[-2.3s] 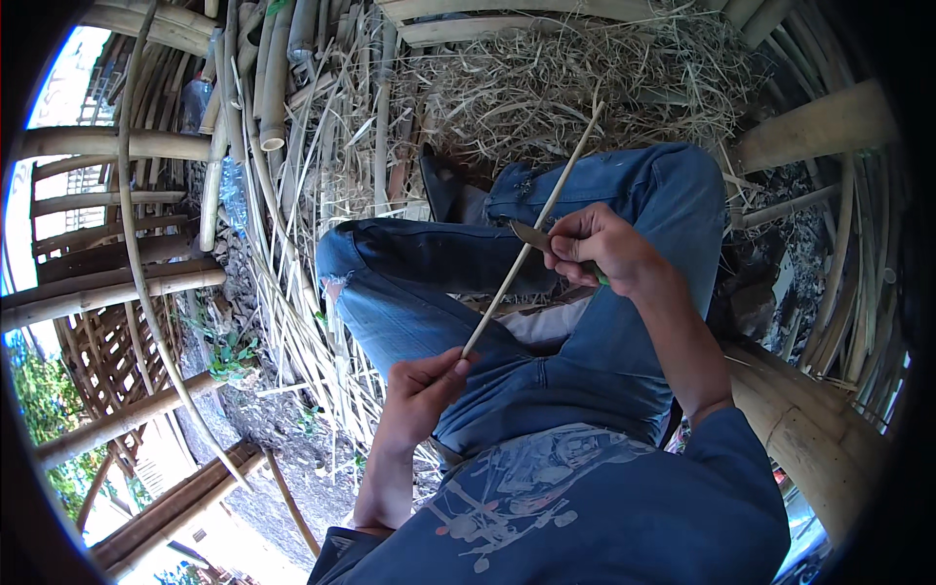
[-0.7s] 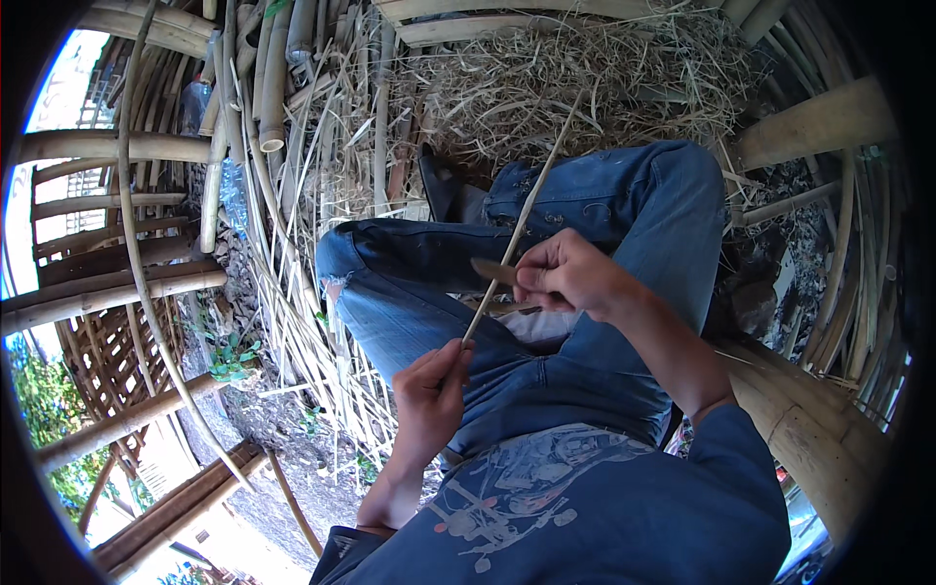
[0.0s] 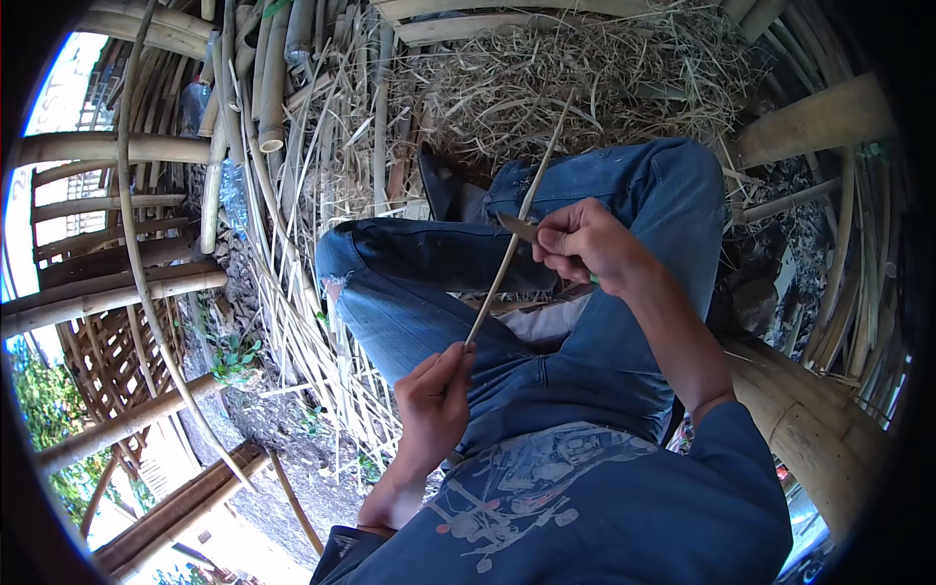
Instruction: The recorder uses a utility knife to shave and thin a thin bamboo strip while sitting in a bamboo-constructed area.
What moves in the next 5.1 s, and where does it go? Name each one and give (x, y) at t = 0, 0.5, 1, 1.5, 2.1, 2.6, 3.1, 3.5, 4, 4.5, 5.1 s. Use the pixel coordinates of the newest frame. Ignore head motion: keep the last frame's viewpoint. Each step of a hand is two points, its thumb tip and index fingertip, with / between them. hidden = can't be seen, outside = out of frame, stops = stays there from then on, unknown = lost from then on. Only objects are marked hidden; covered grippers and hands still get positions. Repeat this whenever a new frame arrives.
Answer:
thin bamboo strip: (519, 227) (523, 225) (526, 224) (525, 226) (518, 229) (524, 226) (553, 189) (582, 164) (597, 159) (603, 160) (599, 168)
green-handled utility knife: (544, 240) (525, 279) (535, 268) (530, 277) (549, 238) (586, 200) (558, 214) (622, 192) (526, 330) (536, 320) (528, 328)
left hand: (465, 360)/(469, 345) (465, 362)/(470, 350) (468, 364)/(472, 350) (467, 363)/(472, 352) (468, 364)/(473, 353) (471, 360)/(476, 351) (507, 327)/(520, 313) (490, 328)/(497, 320) (491, 341)/(518, 308) (492, 343)/(520, 322) (496, 343)/(516, 340)
right hand: (527, 251)/(532, 271) (520, 266)/(528, 288) (528, 256)/(537, 277) (526, 264)/(534, 284) (538, 239)/(546, 258) (572, 183)/(570, 197) (531, 204)/(535, 220) (623, 156)/(603, 167) (513, 331)/(517, 349) (527, 321)/(518, 324) (517, 329)/(509, 336)

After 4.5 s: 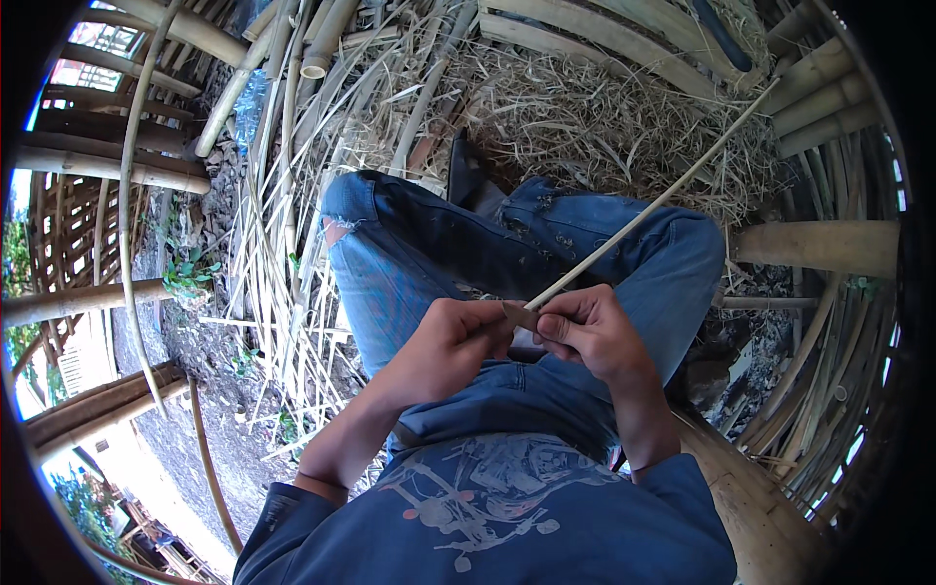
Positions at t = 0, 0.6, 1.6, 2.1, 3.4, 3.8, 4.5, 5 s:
thin bamboo strip: (652, 206) (645, 211) (651, 215) (629, 224) (648, 218) (640, 228) (626, 232) (629, 209)
green-handled utility knife: (543, 325) (532, 330) (542, 325) (597, 279) (569, 316) (578, 316) (617, 309) (519, 341)
left hand: (495, 334)/(527, 323) (500, 334)/(517, 338) (485, 343)/(502, 336) (474, 349)/(492, 350) (476, 353)/(503, 340) (483, 347)/(499, 350) (464, 349)/(476, 353) (469, 346)/(483, 349)
right hand: (535, 323)/(524, 323) (523, 328)/(511, 332) (532, 322)/(523, 328) (587, 271)/(582, 289) (559, 311)/(553, 315) (569, 312)/(563, 315) (611, 305)/(611, 315) (519, 332)/(513, 343)

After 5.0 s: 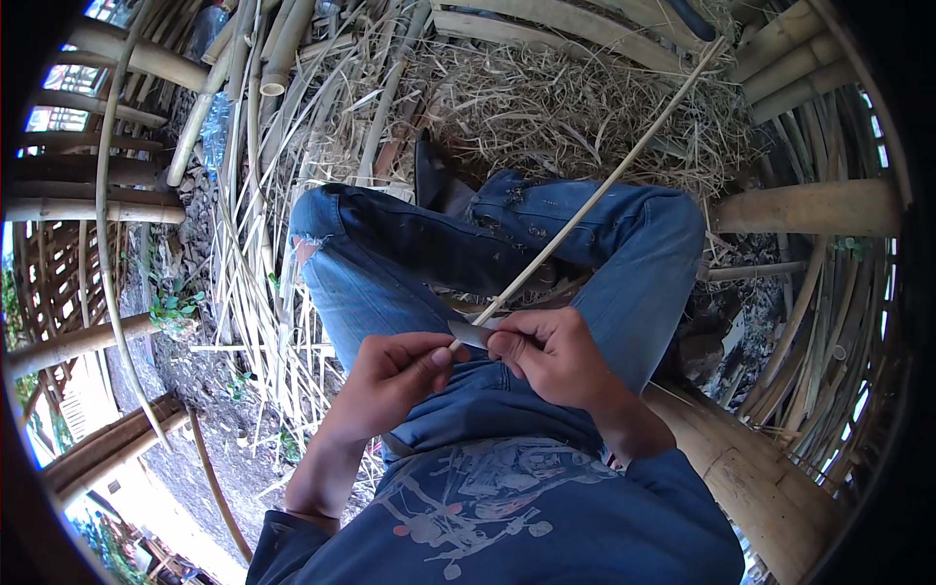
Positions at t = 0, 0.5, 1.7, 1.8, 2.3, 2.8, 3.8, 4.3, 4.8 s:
thin bamboo strip: (597, 196) (602, 210) (553, 176) (558, 178) (562, 199) (560, 215) (563, 168) (561, 185) (591, 172)
green-handled utility knife: (497, 342) (524, 317) (524, 300) (497, 321) (551, 257) (585, 229) (527, 291) (575, 229) (569, 246)
left hand: (446, 352)/(462, 353) (448, 355)/(463, 354) (433, 343)/(450, 339) (439, 344)/(455, 335) (445, 360)/(458, 348) (444, 374)/(456, 361) (469, 347)/(475, 325) (469, 359)/(473, 340) (498, 345)/(512, 334)
right hand: (496, 333)/(491, 345) (516, 311)/(512, 320) (506, 298)/(507, 303) (489, 315)/(494, 317) (521, 261)/(542, 267) (562, 219)/(578, 234) (500, 287)/(529, 292) (558, 219)/(570, 234) (544, 225)/(535, 240)

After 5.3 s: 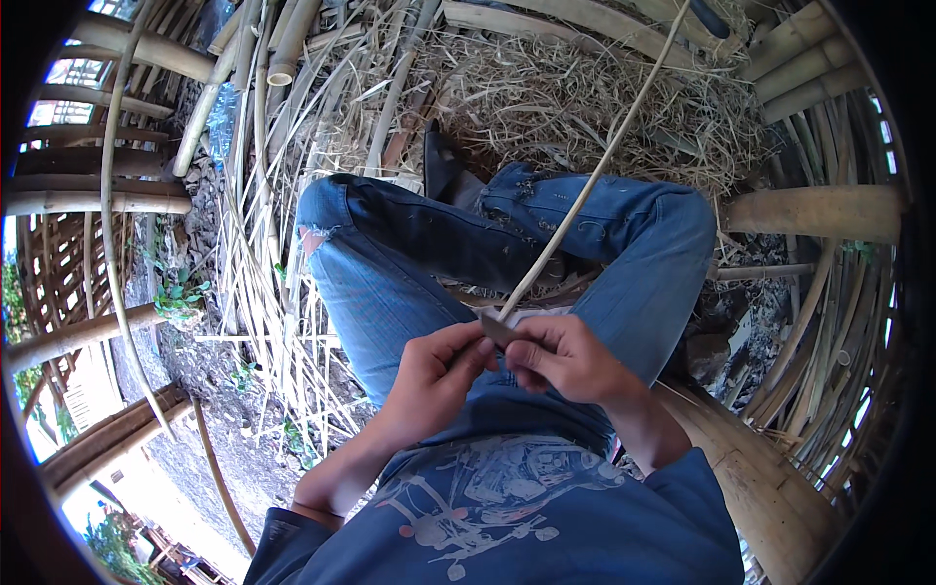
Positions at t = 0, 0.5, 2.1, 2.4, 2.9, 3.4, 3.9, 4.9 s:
thin bamboo strip: (597, 174) (620, 182) (602, 206) (588, 208) (585, 209) (586, 198) (588, 210) (600, 220)
green-handled utility knife: (519, 345) (536, 340) (520, 341) (599, 260) (511, 342) (509, 350) (570, 299) (516, 354)
left hand: (488, 344)/(504, 333) (481, 365)/(493, 358) (453, 385)/(468, 360) (441, 386)/(458, 360) (453, 386)/(471, 376) (458, 378)/(479, 380) (456, 390)/(476, 399) (459, 384)/(475, 392)
right hand: (513, 337)/(510, 353) (526, 337)/(527, 355) (507, 335)/(514, 362) (588, 264)/(581, 287) (499, 331)/(507, 358) (503, 341)/(507, 361) (554, 311)/(552, 330) (504, 353)/(502, 368)

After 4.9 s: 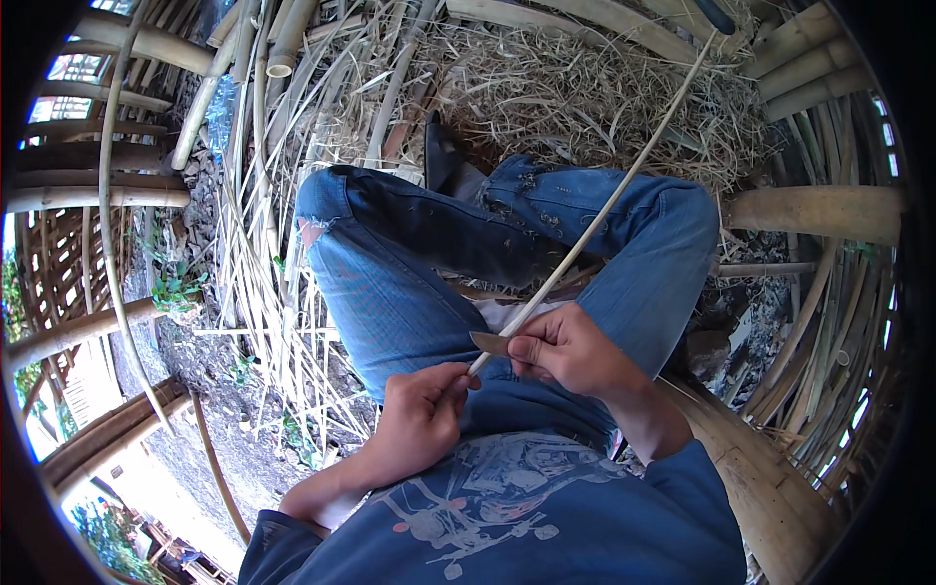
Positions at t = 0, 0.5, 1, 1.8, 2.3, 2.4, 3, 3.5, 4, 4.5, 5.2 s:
thin bamboo strip: (604, 214) (607, 189) (573, 167) (613, 188) (604, 182) (605, 184) (614, 203) (604, 216) (571, 178) (583, 177) (594, 175)
green-handled utility knife: (518, 348) (508, 345) (560, 280) (521, 339) (552, 301) (559, 289) (576, 297) (564, 301) (536, 306) (560, 292) (584, 279)
left hand: (460, 378)/(476, 386) (464, 370)/(474, 368) (469, 353)/(480, 351) (471, 363)/(487, 354) (465, 366)/(483, 361) (464, 367)/(483, 363) (455, 375)/(475, 373) (443, 387)/(458, 389) (472, 361)/(479, 389) (471, 365)/(471, 395) (480, 370)/(480, 407)
right hand: (505, 347)/(503, 362) (496, 343)/(500, 364) (551, 266)/(542, 280) (507, 336)/(510, 360) (541, 300)/(536, 313) (550, 287)/(546, 304) (564, 288)/(562, 299) (548, 314)/(555, 307) (519, 312)/(531, 316) (514, 307)/(567, 297) (536, 299)/(587, 280)

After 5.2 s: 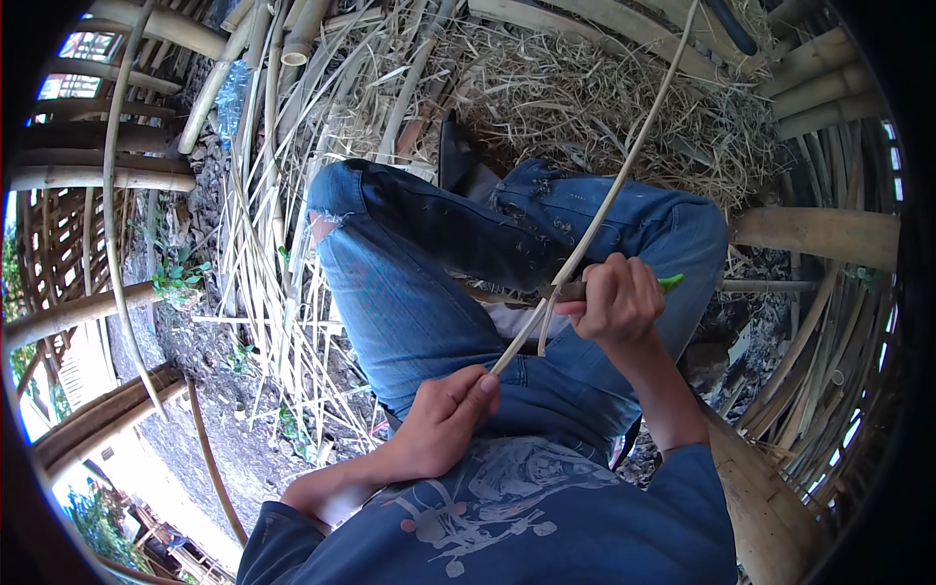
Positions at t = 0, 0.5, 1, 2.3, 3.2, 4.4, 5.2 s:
thin bamboo strip: (616, 187) (586, 176) (523, 178) (601, 186) (616, 193) (610, 195) (541, 192)
green-handled utility knife: (600, 290) (558, 289) (728, 214) (534, 337) (642, 248) (519, 355) (736, 243)
left hand: (492, 375)/(489, 411) (480, 365)/(495, 389) (450, 379)/(459, 402) (490, 360)/(491, 395) (483, 372)/(487, 404) (485, 375)/(498, 371) (415, 369)/(420, 375)
right hand: (552, 307)/(601, 290) (541, 293)/(552, 307) (708, 201)/(692, 218) (523, 345)/(526, 365) (610, 262)/(604, 279) (521, 340)/(522, 360) (717, 243)/(708, 246)

